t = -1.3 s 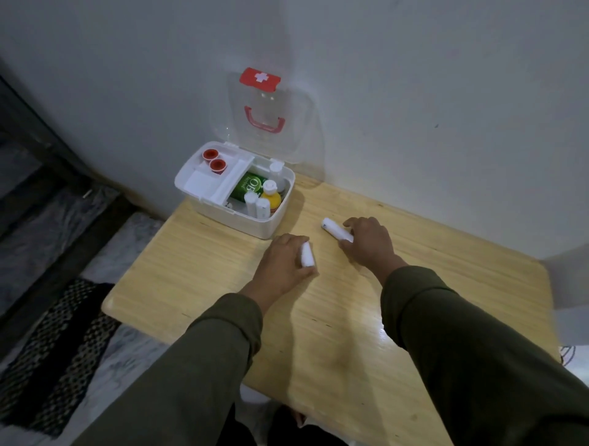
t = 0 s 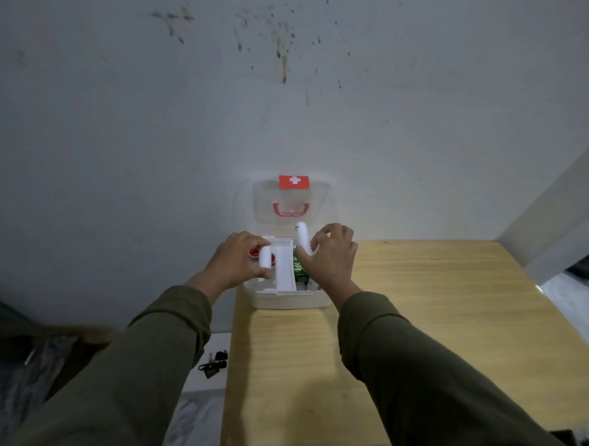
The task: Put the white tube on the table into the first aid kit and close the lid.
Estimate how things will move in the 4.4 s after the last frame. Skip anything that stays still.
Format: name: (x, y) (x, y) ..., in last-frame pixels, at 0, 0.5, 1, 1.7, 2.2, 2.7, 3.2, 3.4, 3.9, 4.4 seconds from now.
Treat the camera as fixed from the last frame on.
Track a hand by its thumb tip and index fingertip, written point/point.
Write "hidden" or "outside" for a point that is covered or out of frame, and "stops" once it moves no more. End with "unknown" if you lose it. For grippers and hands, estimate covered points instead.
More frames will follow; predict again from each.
short white tube: (265, 259) (255, 272) (254, 275) (259, 275) (259, 275) hidden hidden hidden hidden hidden
long white tube: (303, 239) (282, 256) stops
clear first aid kit lid with red handle and latch: (292, 204) (292, 204) (292, 204) (288, 202) (288, 207) (293, 253) (293, 261) (292, 261) (293, 243) (292, 240)
left hand: (275, 272)/(269, 243) (263, 286)/(259, 253) (263, 288)/(257, 258) (282, 206)/(266, 165) (283, 221)/(272, 180) (289, 297)/(272, 243) (288, 304)/(274, 258) (288, 293)/(275, 249) (288, 268)/(277, 226) (292, 260)/(275, 219)
right hand: (298, 245)/(313, 246) (278, 259)/(293, 262) (284, 255)/(296, 263) (289, 200)/(296, 171) (282, 206)/(298, 177) (279, 296)/(299, 253) (307, 304)/(315, 275) (297, 295)/(307, 256) (292, 266)/(301, 230) (297, 262)/(304, 226)

